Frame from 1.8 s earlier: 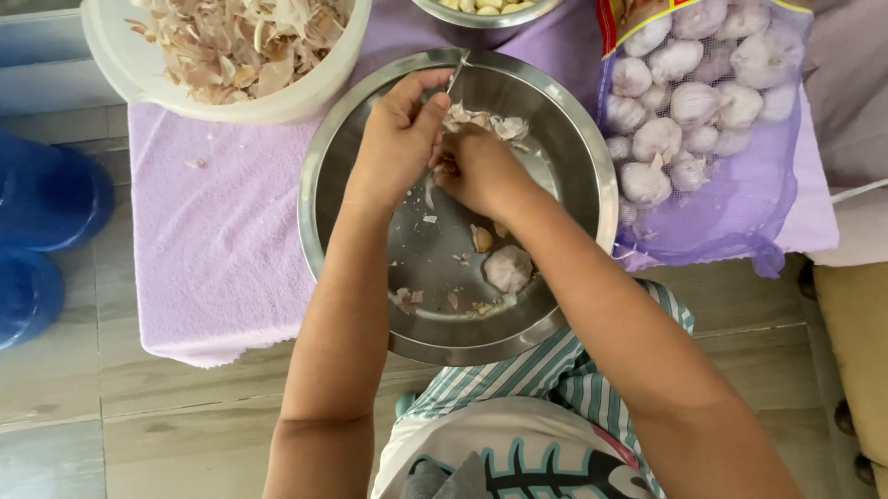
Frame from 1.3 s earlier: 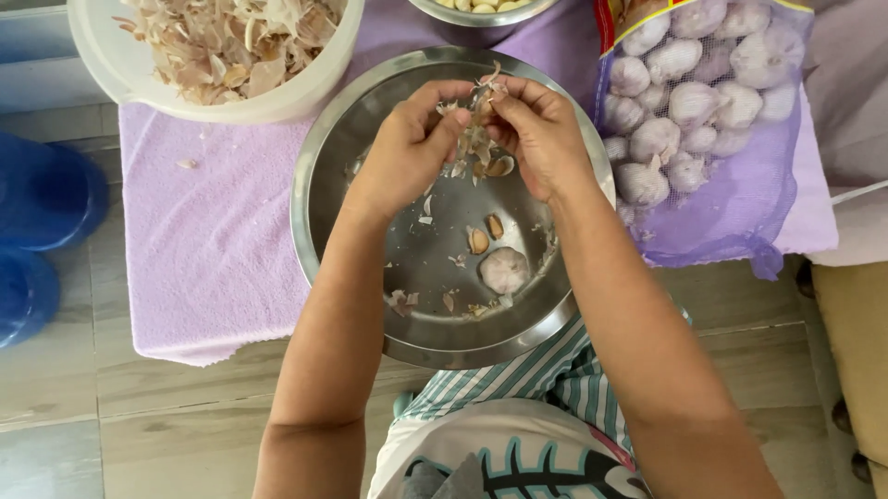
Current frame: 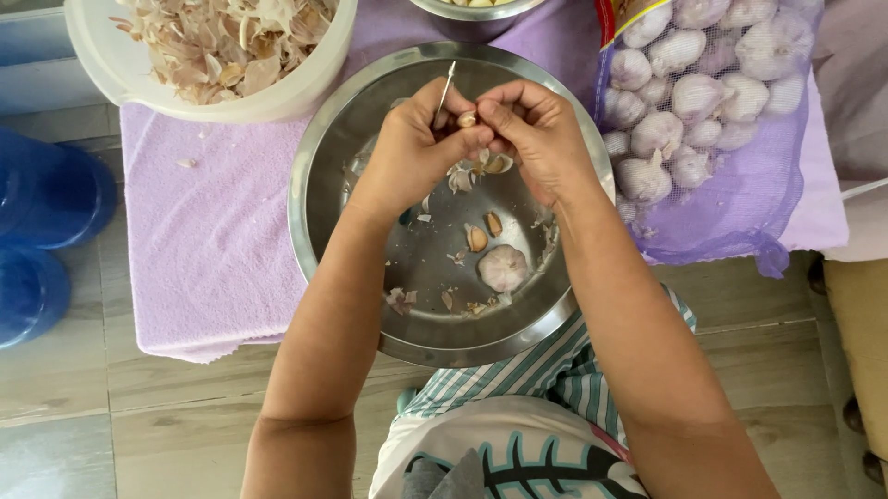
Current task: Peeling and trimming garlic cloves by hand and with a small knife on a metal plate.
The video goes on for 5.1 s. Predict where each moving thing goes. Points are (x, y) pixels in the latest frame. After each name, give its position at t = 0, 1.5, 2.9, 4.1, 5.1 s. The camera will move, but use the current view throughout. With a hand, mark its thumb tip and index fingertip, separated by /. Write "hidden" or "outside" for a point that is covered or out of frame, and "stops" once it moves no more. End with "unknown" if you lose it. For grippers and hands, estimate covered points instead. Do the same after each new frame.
small knife with teal handle: (438, 108) (487, 115) (484, 113) stops
garlic clove: (468, 119) (507, 84) (510, 86) (509, 85) (507, 93)
left hand: (492, 135)/(470, 127) (489, 128)/(504, 99) (490, 124)/(499, 79) (487, 118)/(502, 87) (483, 122)/(493, 85)
right hand: (482, 107)/(484, 105) (510, 98)/(509, 70) (511, 95)/(511, 66) (511, 93)/(512, 71) (499, 100)/(502, 73)

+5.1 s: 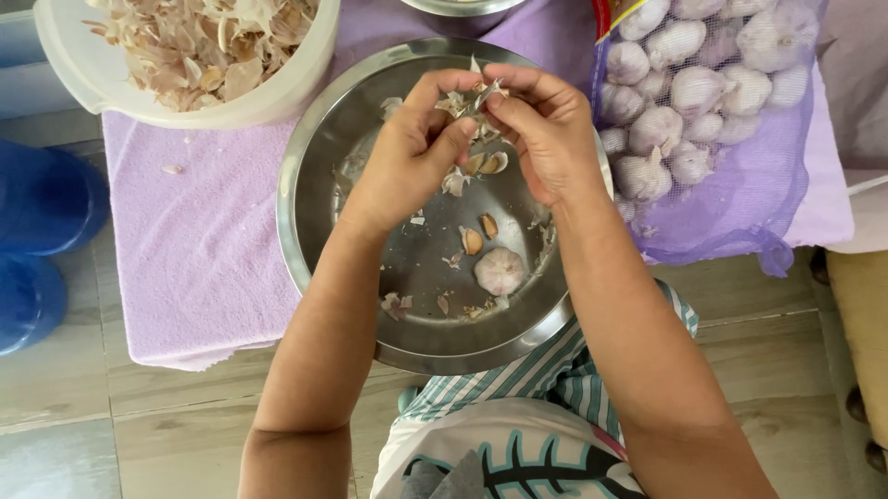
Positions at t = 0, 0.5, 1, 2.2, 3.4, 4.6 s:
small knife with teal handle: (469, 111) (469, 107) (476, 112) (406, 115) (458, 113) (451, 98)
garlic clove: hidden hidden hidden (442, 153) (488, 91) (482, 113)
left hand: (471, 124)/(481, 86) (468, 118)/(479, 95) (476, 124)/(492, 97) (403, 124)/(410, 110) (467, 129)/(474, 102) (455, 107)/(460, 88)
right hand: (489, 99)/(490, 71) (499, 97)/(500, 62) (501, 105)/(511, 47) outside (493, 98)/(492, 65) (484, 113)/(475, 83)

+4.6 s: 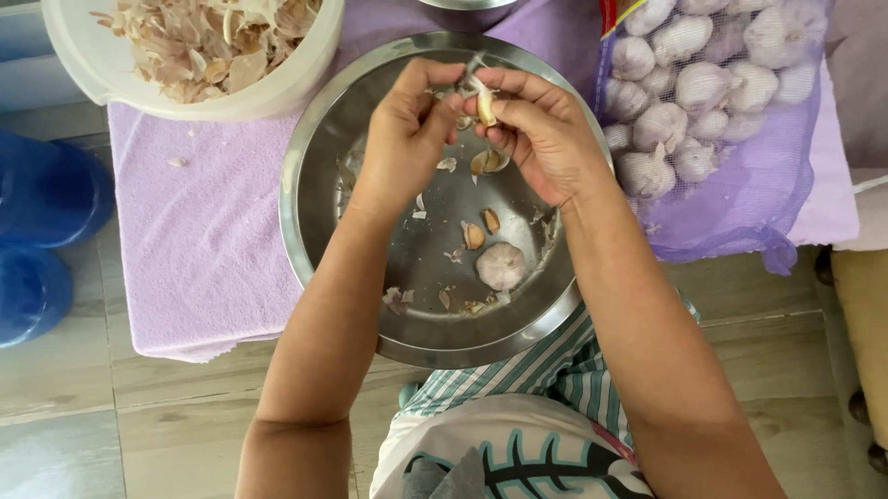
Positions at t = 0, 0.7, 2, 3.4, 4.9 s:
small knife with teal handle: (455, 91) (485, 114) (472, 93) (483, 98) (493, 112)
garlic clove: (486, 107) (510, 82) (509, 89) (507, 80) (518, 78)
left hand: (459, 101)/(464, 82) (485, 133)/(500, 84) (467, 111)/(481, 78) (481, 115)/(497, 77) (494, 130)/(513, 75)
right hand: (488, 107)/(479, 77) (515, 85)/(515, 60) (520, 84)/(515, 69) (512, 88)/(508, 56) (530, 82)/(513, 56)

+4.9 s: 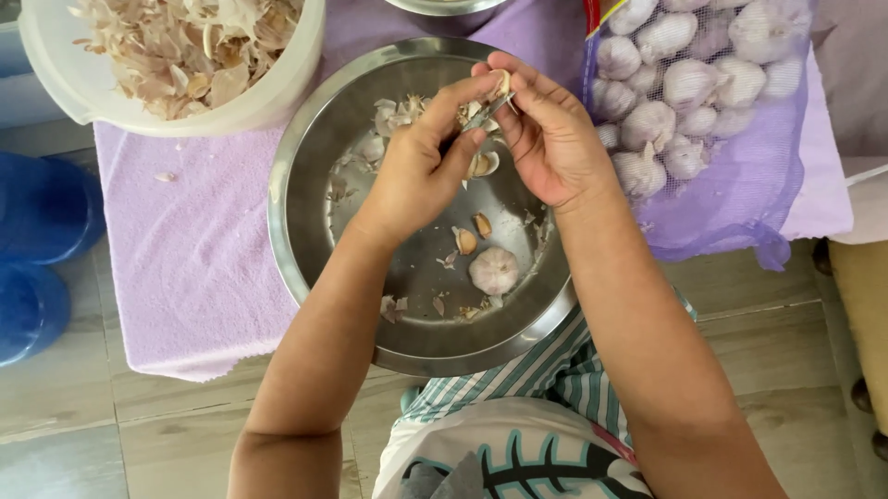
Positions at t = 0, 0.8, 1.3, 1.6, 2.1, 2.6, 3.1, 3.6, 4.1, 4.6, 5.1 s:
small knife with teal handle: (476, 119) (444, 89) (436, 95) (468, 119) (455, 113) (428, 89) (465, 111) (465, 108) (414, 118) (463, 115) (469, 142)
left hand: (477, 137)/(493, 82) (446, 105)/(456, 60) (448, 120)/(450, 56) (468, 138)/(484, 76) (462, 127)/(484, 81) (437, 103)/(445, 53) (471, 126)/(485, 74) (465, 120)/(480, 79) (437, 107)/(442, 57) (471, 133)/(487, 73) (478, 161)/(510, 122)
right hand: (513, 87)/(495, 61) (498, 97)/(482, 72) (512, 86)/(497, 60) (503, 90)/(493, 57) (501, 88)/(487, 69) (509, 91)/(495, 65) (502, 87)/(497, 61) (500, 84)/(499, 58) (518, 80)/(506, 48) (498, 102)/(493, 57) (516, 86)/(507, 60)

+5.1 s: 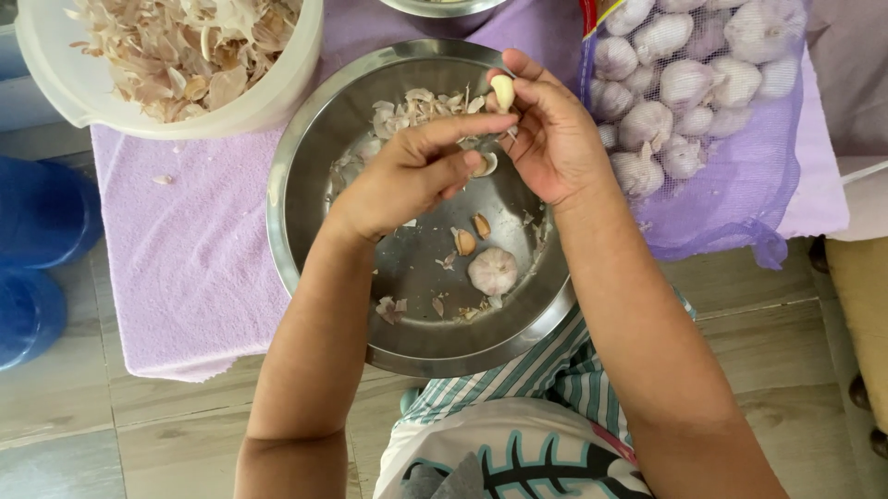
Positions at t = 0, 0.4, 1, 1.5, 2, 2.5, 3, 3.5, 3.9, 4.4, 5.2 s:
small knife with teal handle: (469, 143) (420, 139) (432, 128) (445, 116) (458, 120) (460, 111) (443, 96) (476, 116) (471, 119) (470, 117) (452, 107)
garlic clove: (502, 91) (474, 24) hidden hidden hidden hidden hidden hidden hidden hidden hidden
garlic clove: (481, 226) (481, 226) (477, 222) (469, 90) (478, 97) (477, 87) (483, 86) (496, 77) (500, 83) stops
left hand: (478, 161)/(509, 122) (424, 145)/(436, 130) (396, 130)/(401, 108) (451, 129)/(456, 98) (458, 135)/(466, 101) (464, 119)/(472, 105) (443, 111)/(443, 95) (478, 133)/(485, 75) (477, 136)/(491, 85) (476, 128)/(487, 99) (462, 122)/(468, 73)
right hand: (515, 86)/(506, 61) (494, 28)/(481, 7) (477, 234)/(464, 206) (465, 102)/(463, 73) (475, 109)/(467, 79) (471, 107)/(477, 88) (479, 93)/(486, 71) (498, 88)/(497, 55) (502, 94)/(493, 64) (501, 97)/(494, 68) (504, 83)/(493, 71)

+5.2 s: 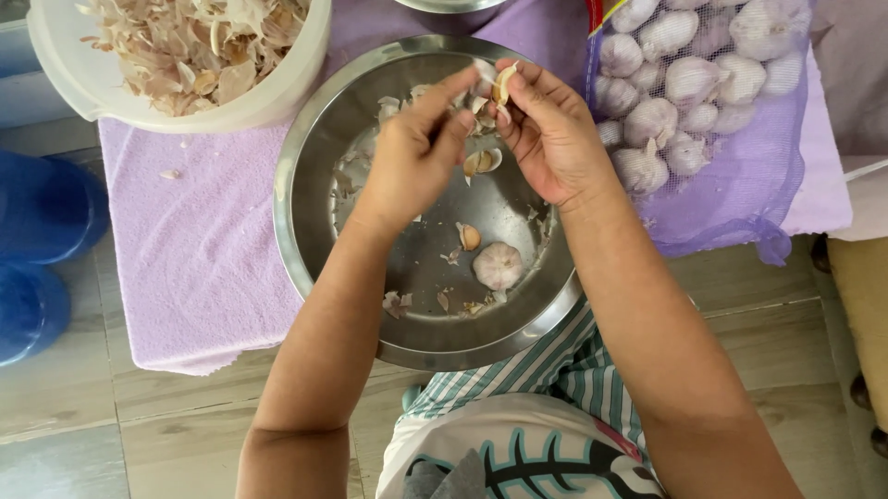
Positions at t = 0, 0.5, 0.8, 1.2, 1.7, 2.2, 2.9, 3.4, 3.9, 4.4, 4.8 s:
small knife with teal handle: (459, 103) (480, 116) (477, 117) (436, 89) (464, 102) (479, 111) (470, 104) (420, 74) (458, 100) (471, 111) (469, 109)
garlic clove: (505, 83) (511, 81) (511, 81) (485, 104) (499, 88) (502, 85) (498, 86) (516, 101) (494, 98) stops
left hand: (469, 118)/(476, 69) (487, 131)/(495, 79) (486, 129)/(498, 86) (446, 100)/(451, 55) (472, 122)/(477, 63) (483, 130)/(490, 70) (472, 112)/(482, 71) (429, 88)/(423, 42) (461, 116)/(472, 80) (473, 129)/(482, 88) (470, 125)/(483, 98)
right hand: (511, 79)/(500, 68) (509, 83)/(504, 67) (511, 82)/(508, 69) (492, 102)/(480, 77) (507, 88)/(502, 65) (504, 93)/(503, 70) (507, 90)/(506, 69) (498, 111)/(489, 74) (487, 107)/(482, 85) (491, 104)/(489, 82) (494, 97)/(491, 80)

